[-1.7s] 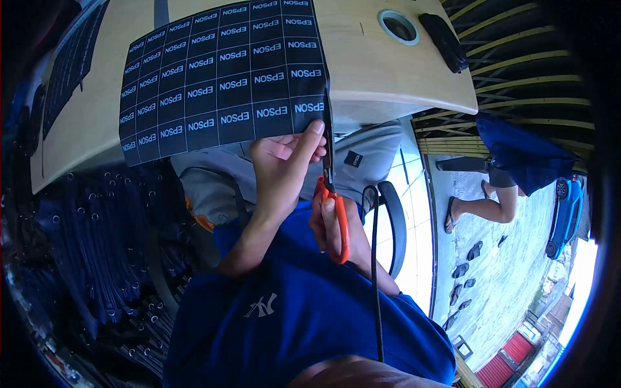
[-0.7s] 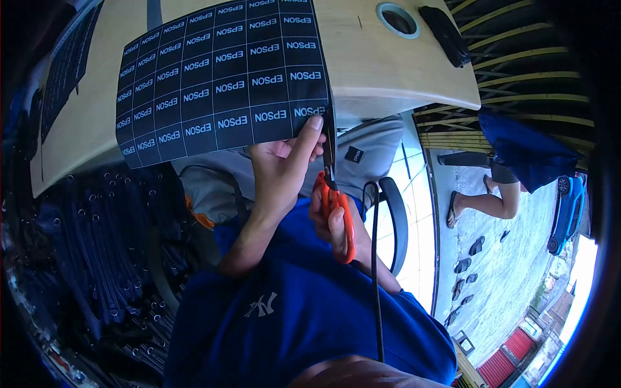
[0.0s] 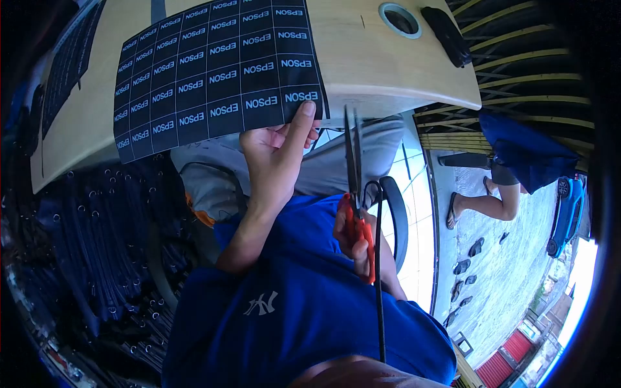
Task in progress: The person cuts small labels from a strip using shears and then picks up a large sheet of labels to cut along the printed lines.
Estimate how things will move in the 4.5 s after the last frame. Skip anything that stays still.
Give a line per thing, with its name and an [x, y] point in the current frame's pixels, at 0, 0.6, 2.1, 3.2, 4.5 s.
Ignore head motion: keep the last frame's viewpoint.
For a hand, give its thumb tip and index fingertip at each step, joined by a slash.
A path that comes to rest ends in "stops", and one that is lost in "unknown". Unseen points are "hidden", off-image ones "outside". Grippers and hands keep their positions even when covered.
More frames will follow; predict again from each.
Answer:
black EPSON label sheet: [209, 70] [215, 79] [221, 85] [229, 90] [228, 87]
orange-handled shears: [355, 197] [339, 188] [333, 169] [339, 168] [340, 164]
left hand: [310, 107]/[312, 107] [321, 123]/[321, 121] [314, 121]/[313, 118] [326, 137]/[323, 131] [318, 134]/[314, 126]
right hand: [355, 250]/[346, 234] [335, 226]/[328, 225] [332, 202]/[325, 216] [340, 202]/[326, 212] [343, 188]/[327, 214]

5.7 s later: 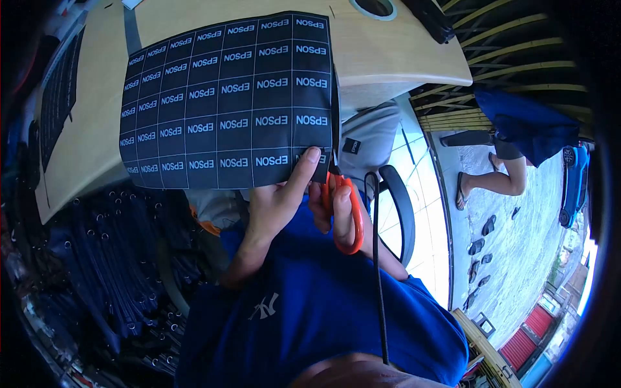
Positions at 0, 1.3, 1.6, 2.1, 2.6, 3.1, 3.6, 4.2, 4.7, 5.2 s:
black EPSON label sheet: [223, 102] [230, 112] [227, 111] [233, 119] [233, 122] [240, 127] [241, 128] [249, 135] stops
orange-handled shears: [336, 160] [340, 159] [340, 155] [344, 150] [343, 150] [350, 147] [351, 146] [361, 141] stops
left hand: [312, 153]/[311, 147] [324, 167]/[321, 156] [318, 163]/[314, 152] [319, 175]/[315, 161] [320, 178]/[314, 166] [325, 192]/[319, 177] [327, 195]/[320, 180] [332, 210]/[332, 185] [327, 211]/[329, 187] [332, 211]/[326, 191]
right hand: [343, 188]/[318, 205] [336, 170]/[326, 216] [336, 170]/[325, 206] [340, 166]/[330, 200] [341, 160]/[328, 207] [355, 155]/[326, 193] [355, 154]/[327, 199] [370, 151]/[336, 172] [357, 146]/[338, 186] [352, 150]/[339, 181]

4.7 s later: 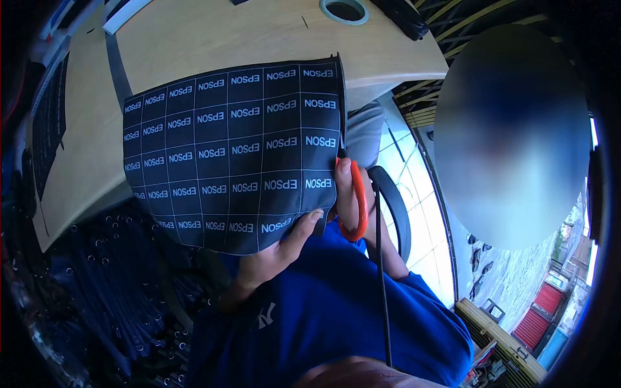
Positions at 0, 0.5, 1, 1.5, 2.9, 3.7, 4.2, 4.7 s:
black EPSON label sheet: [233, 155] [233, 157] [230, 163] [225, 156] [174, 151] [179, 92] [172, 90] [175, 98]
orange-handled shears: [343, 146] [342, 146] [341, 145] [355, 134] [339, 168] [328, 128] [325, 155] [317, 209]
left hand: [317, 219]/[316, 195] [321, 219]/[314, 200] [319, 227]/[311, 193] [309, 221]/[301, 203] [139, 221]/[115, 198] [141, 174]/[133, 175] [253, 154]/[258, 131] [252, 145]/[251, 135]
right hand: [339, 154]/[326, 194] [335, 157]/[327, 188] [328, 157]/[333, 185] [356, 146]/[338, 182] [295, 200]/[312, 195] [278, 150]/[284, 152] [299, 184]/[307, 179] [306, 239]/[311, 225]

